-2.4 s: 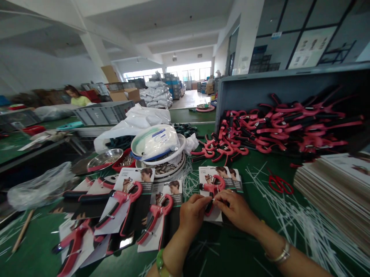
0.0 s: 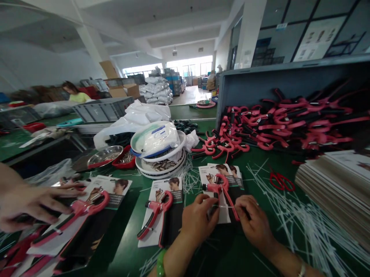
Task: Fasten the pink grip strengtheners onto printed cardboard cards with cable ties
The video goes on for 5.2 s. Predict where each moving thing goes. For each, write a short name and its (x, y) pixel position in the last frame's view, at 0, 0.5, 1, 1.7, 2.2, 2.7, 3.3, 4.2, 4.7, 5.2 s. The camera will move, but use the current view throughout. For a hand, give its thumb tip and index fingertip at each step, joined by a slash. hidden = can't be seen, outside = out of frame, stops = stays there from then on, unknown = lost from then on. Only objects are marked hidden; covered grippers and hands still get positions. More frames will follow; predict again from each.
pink grip strengthener on printed card: (221, 194) (227, 199) (228, 197) (227, 200) (231, 201) (231, 200) (226, 200) (223, 203) (210, 200) (170, 204)
red scissors: (281, 182) (281, 182) (281, 182) (275, 177) (254, 214) (248, 210) (251, 217) (238, 206) (280, 186) (284, 187)
white cable tie: (225, 206) (217, 205) hidden hidden (229, 196) (231, 198) hidden hidden hidden hidden
left hand: (216, 209)/(217, 201) (210, 204)/(211, 201) (213, 201)/(208, 199) (215, 203)/(214, 196) (225, 197)/(224, 205) (228, 200)/(226, 206) (203, 185)/(200, 181) (211, 202)/(211, 200) (189, 199)/(188, 194) unknown
right hand: (237, 205)/(235, 208) (226, 213)/(223, 218) (224, 212)/(223, 218) (274, 181)/(274, 179) (263, 227)/(249, 205) (254, 214)/(243, 201) (253, 222)/(241, 208) (236, 222)/(230, 210) (266, 191)/(263, 189) (275, 183)/(273, 184)

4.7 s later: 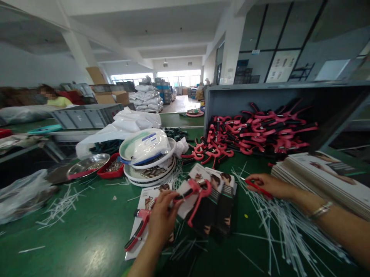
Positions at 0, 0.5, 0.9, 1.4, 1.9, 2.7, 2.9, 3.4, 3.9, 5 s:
pink grip strengthener on printed card: (196, 196) (158, 200) (114, 205) stops
red scissors: (256, 185) (260, 184) (263, 184) (267, 184) stops
printed cardboard card: (224, 202) (224, 202) (224, 202) (221, 196) (221, 190) (218, 182) (218, 180) (216, 183) (212, 182) (221, 191)
white cable tie: hidden hidden hidden (244, 201) (239, 194) (233, 207) (236, 205) (232, 206) (230, 212) hidden
right hand: (246, 190)/(244, 188) (254, 183)/(253, 184) (251, 185)/(250, 188) (242, 183)/(241, 186) (233, 181)/(234, 184) (222, 195)/(225, 198) (222, 191)/(225, 195) (218, 188)/(224, 193) (218, 198)/(223, 202) (217, 180)/(216, 181)

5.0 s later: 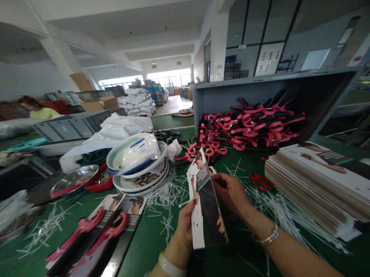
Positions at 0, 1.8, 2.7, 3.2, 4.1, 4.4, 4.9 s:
printed cardboard card: (204, 202) (208, 197) (212, 197) (207, 195) (211, 195) (209, 195) (205, 194)
white cable tie: hidden hidden hidden hidden (244, 181) (228, 199) (211, 218)
left hand: (196, 200)/(207, 206) (196, 197)/(199, 194) (207, 198)/(205, 193) (200, 192)/(190, 180) (199, 209)/(194, 189) (199, 201)/(194, 187) (193, 191)/(193, 194)

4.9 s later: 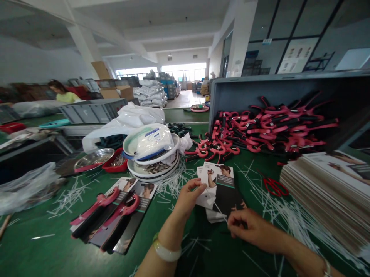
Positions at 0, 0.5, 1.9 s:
printed cardboard card: (217, 189) (218, 189) (223, 183)
white cable tie: (222, 213) (219, 224) (241, 191)
left hand: (206, 185)/(205, 188) (206, 188)/(207, 191) (226, 195)/(218, 193)
right hand: (227, 227)/(230, 233) (214, 214)/(213, 219) (235, 189)/(237, 195)

